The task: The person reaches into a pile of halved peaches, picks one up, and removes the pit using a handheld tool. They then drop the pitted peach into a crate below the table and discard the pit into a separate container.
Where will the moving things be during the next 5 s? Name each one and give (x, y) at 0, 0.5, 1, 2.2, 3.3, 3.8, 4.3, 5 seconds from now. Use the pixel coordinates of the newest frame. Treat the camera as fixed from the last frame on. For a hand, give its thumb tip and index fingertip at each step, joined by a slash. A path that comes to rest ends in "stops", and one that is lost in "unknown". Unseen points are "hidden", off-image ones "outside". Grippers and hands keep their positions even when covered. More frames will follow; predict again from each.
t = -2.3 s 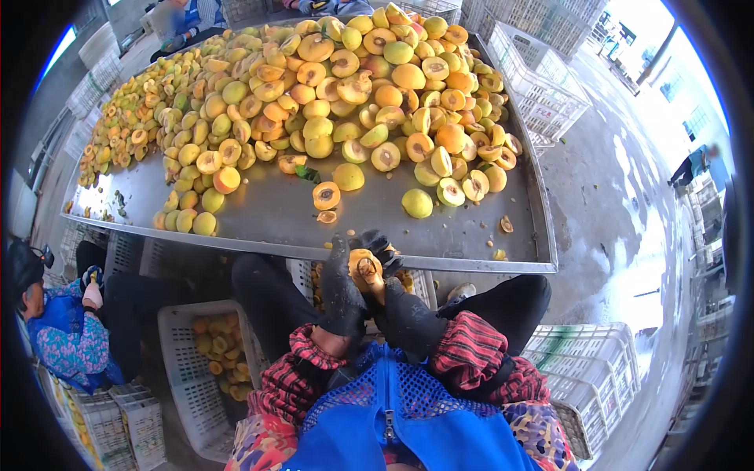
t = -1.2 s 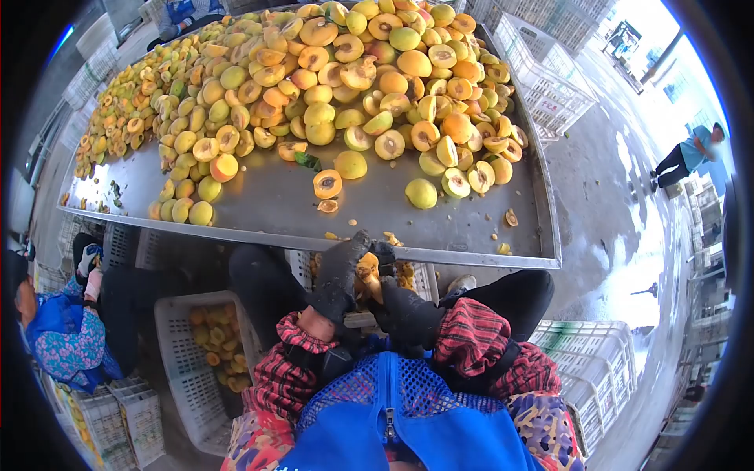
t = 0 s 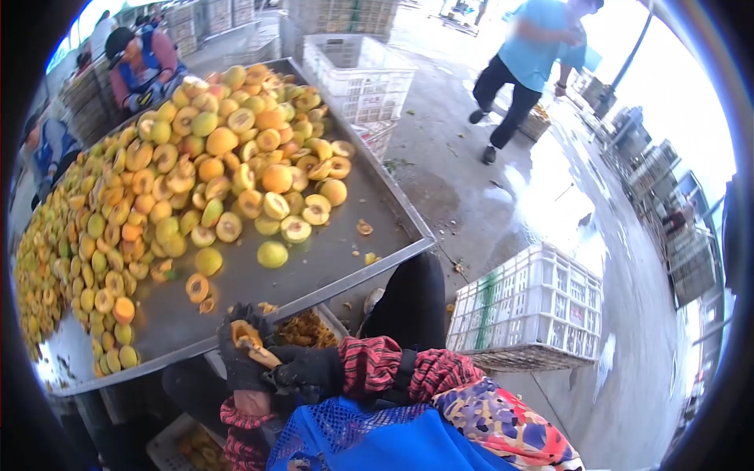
wooden-handled pitting tool: (263, 356) (258, 372) hidden (332, 333) (300, 320) (264, 323) (266, 328) (258, 334)
orange peach half: (245, 334) (153, 390) hidden hidden hidden hidden hidden hidden
yellow-green peach half: (272, 254) (272, 254) (272, 254) (282, 256) (250, 304) (257, 318) (261, 321) (254, 324)
left hand: (221, 320)/(238, 306) (195, 321)/(202, 307) (133, 347)/(128, 341) (276, 236)/(256, 221) (221, 285)/(252, 271) (238, 307)/(253, 286) (253, 310)/(256, 304) (241, 314)/(249, 306)
right hand: (268, 378)/(253, 367) (281, 398)/(263, 391) (301, 366)/(297, 356) (341, 354)/(340, 342) (305, 343)/(302, 340) (287, 349)/(250, 313) (281, 349)/(249, 322) (276, 360)/(248, 323)

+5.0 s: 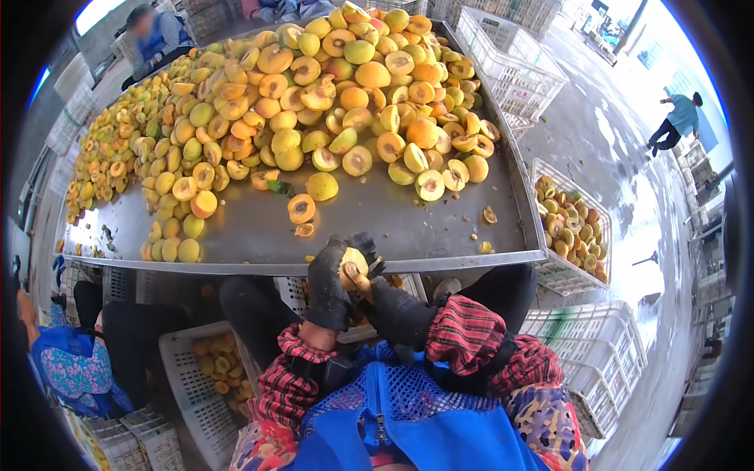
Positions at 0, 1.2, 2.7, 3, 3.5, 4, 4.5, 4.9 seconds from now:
wooden-handled pitting tool: (358, 280) (355, 293) hidden (399, 313) (379, 276) (349, 279) (344, 281) (341, 276)
orange peach half with dark pit: (300, 208) (300, 208) (300, 208) (304, 206) (315, 249) (332, 271) (333, 275) (326, 272)
left hand: (349, 254)/(359, 249) (344, 259)/(347, 248) (192, 274)/(192, 270) (306, 198)/(294, 196) (303, 230)/(329, 218) (300, 245)/(340, 238) (313, 248)/(338, 245) (316, 248)/(329, 245)
right hand: (364, 313)/(353, 266) (360, 319)/(355, 310) (368, 307)/(373, 299) (397, 321)/(397, 317) (381, 304)/(376, 288) (357, 303)/(354, 285) (356, 297)/(355, 294) (352, 290)/(350, 285)

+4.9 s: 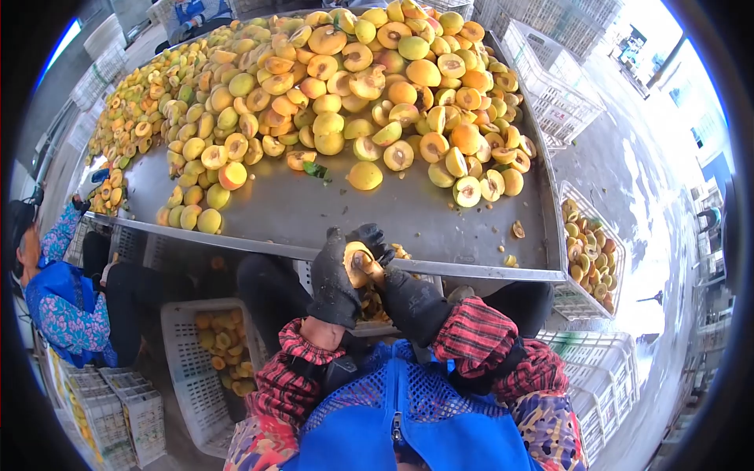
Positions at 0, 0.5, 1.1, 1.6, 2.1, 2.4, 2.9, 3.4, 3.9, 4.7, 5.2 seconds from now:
wooden-handled pitting tool: (371, 270) (373, 275) (377, 291) (370, 294) (376, 295) (380, 293) (370, 301) (366, 299) (394, 298) (420, 308) (448, 284)
orange peach half with dark pit: (357, 263) (364, 264) (365, 272) (363, 275) (361, 279) (372, 277) (368, 275) (363, 273) (316, 282) hidden hidden
yellow peach half: (364, 175) (364, 175) (364, 175) (364, 175) (364, 175) (364, 175) (364, 175) (364, 175) (364, 175) (364, 175) (359, 191)
left hand: (354, 238)/(365, 237) (372, 250)/(372, 239) (370, 262)/(372, 250) (371, 277)/(368, 253) (364, 269)/(372, 252) (361, 253)/(378, 255) (352, 247)/(379, 247) (346, 246)/(374, 240) (329, 272)/(323, 252) (347, 176)/(326, 157) (337, 170)/(374, 170)
right hand: (380, 285)/(378, 280) (381, 305)/(365, 269) (375, 316)/(375, 309) (371, 322)/(374, 311) (375, 322)/(374, 313) (386, 316)/(385, 298) (368, 330)/(364, 317) (361, 326)/(357, 323) (387, 321)/(386, 317) (419, 313)/(413, 323) (448, 309)/(441, 306)

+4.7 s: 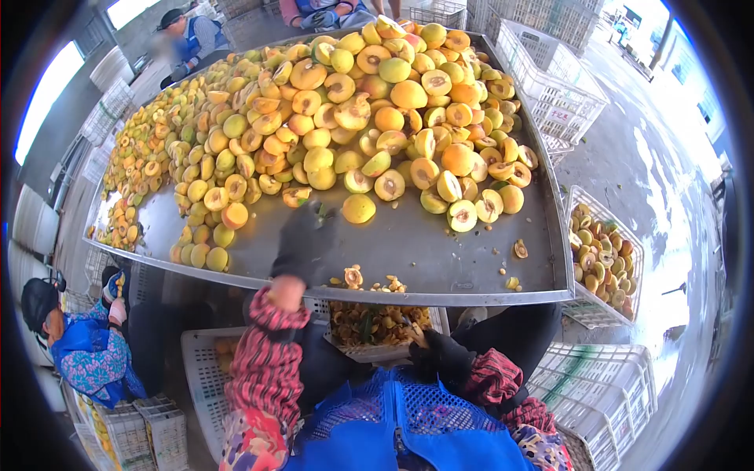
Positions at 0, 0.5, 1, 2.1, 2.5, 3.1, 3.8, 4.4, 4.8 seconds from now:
wooden-handled pitting tool: (418, 337) (435, 319) (403, 301) (385, 315) (368, 302) (366, 300) (352, 314) (349, 318) (341, 321)
yellow peach half: (358, 208) (341, 232) (352, 279) (338, 280) (348, 289) stops
left hand: (333, 216)/(312, 197) (316, 215)/(354, 210) (322, 257)/(363, 241) (310, 262)/(337, 246) (321, 273)/(349, 253) (325, 270)/(354, 259) (334, 269)/(357, 270) (340, 288)/(354, 277) (326, 270)/(357, 266)
right hand: (417, 342)/(412, 352) (433, 344)/(428, 340) (390, 323)/(392, 309) (378, 345)/(373, 323) (371, 328)/(362, 290) (365, 328)/(352, 290) (349, 338)/(350, 322) (351, 345)/(350, 333) (340, 349)/(336, 341)

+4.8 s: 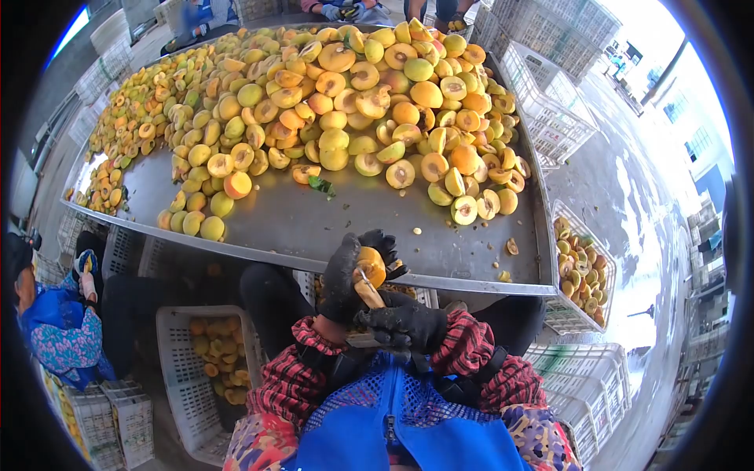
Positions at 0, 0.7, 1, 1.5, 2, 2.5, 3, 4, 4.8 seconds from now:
wooden-handled pitting tool: (366, 291) (419, 282) (400, 266) (395, 309) (412, 312) (414, 275) (399, 265) (380, 273) (374, 275)
yellow peach half: (369, 266) (371, 280) (387, 284) (220, 313) hidden hidden hidden hidden hidden
large yellow peach half: (333, 141) (333, 141) (333, 141) (333, 141) (341, 136) (328, 194) (373, 254) (366, 259) (364, 264)
left hand: (351, 240)/(379, 241) (366, 264)/(375, 255) (375, 278)/(382, 264) (210, 290)/(216, 287) (355, 142)/(347, 117) (305, 168)/(339, 165) (375, 237)/(387, 218) (376, 255)/(379, 249) (383, 261)/(384, 247)
right hand: (366, 318)/(358, 312) (402, 302)/(399, 291) (383, 294)/(388, 270) (394, 326)/(399, 317) (420, 304)/(405, 323) (417, 305)/(408, 288) (399, 292)/(402, 277) (380, 302)/(374, 280) (382, 302)/(376, 279)

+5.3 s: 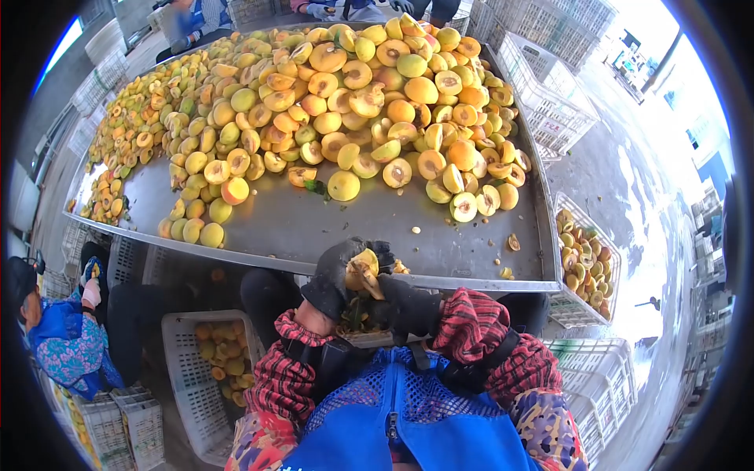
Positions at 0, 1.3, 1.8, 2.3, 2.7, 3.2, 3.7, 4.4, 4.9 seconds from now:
wooden-handled pitting tool: (371, 284) (373, 283) (383, 290) (393, 284) (413, 306) (417, 319) (427, 315) (425, 273) (401, 252)
large yellow peach half: (362, 268) (369, 259) (375, 270) (387, 269) (305, 300) (218, 319) hidden hidden hidden
yellow peach half: (343, 186) (343, 186) (343, 186) (343, 186) (343, 186) (343, 186) (360, 171) (376, 251) (396, 281)
left hand: (363, 248)/(373, 244) (358, 247)/(368, 224) (379, 264)/(389, 247) (380, 260)/(389, 242) (324, 285)/(325, 266) (204, 301)/(208, 289) (358, 179)/(339, 157) (346, 223)/(382, 224) (390, 261)/(400, 250)
right hand: (373, 308)/(370, 296) (370, 302)/(364, 311) (379, 312)/(368, 320) (387, 305)/(371, 311) (405, 327)/(402, 324) (408, 336)/(407, 328) (427, 319)/(418, 316) (417, 297)/(414, 284) (398, 277)/(400, 260)

